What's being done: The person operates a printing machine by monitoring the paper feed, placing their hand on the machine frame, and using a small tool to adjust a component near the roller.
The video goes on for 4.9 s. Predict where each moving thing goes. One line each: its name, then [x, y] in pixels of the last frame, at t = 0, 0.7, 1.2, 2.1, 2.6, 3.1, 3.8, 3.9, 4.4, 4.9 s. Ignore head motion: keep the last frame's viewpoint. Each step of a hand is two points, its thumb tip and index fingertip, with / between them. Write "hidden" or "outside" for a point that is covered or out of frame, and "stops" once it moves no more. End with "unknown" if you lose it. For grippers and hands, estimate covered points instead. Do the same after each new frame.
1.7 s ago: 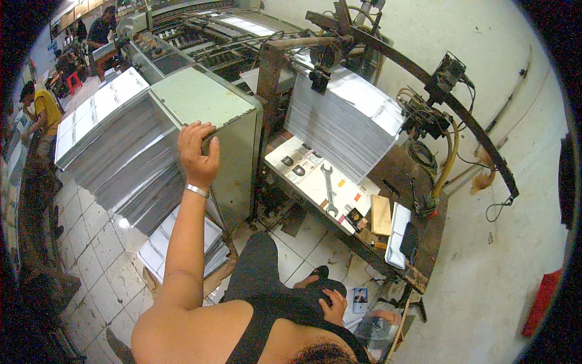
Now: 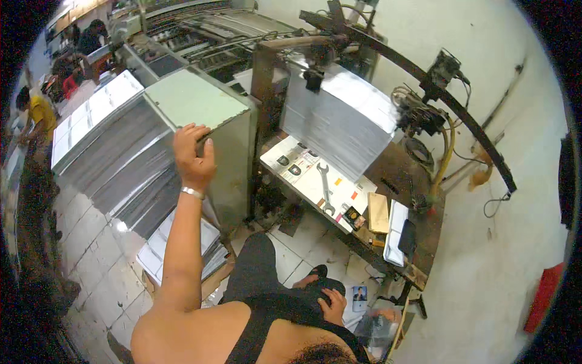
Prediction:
silver open-ended wrench: [326, 188] [326, 188] [326, 188] [326, 188] [326, 188] [326, 188] [324, 189] [324, 189] [304, 177] [261, 147]

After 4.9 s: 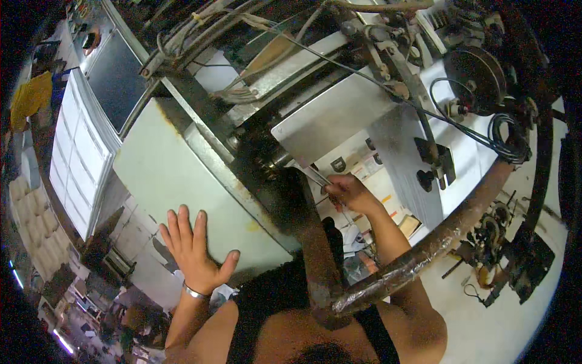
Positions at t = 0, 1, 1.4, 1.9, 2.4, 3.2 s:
silver open-ended wrench: [314, 177] [301, 165] [295, 165] [294, 160] [312, 163] [365, 194]
right hand: [326, 188]/[327, 196] [318, 176]/[320, 182] [304, 173]/[310, 179] [302, 166]/[307, 174] [319, 170]/[324, 176] [361, 211]/[370, 199]

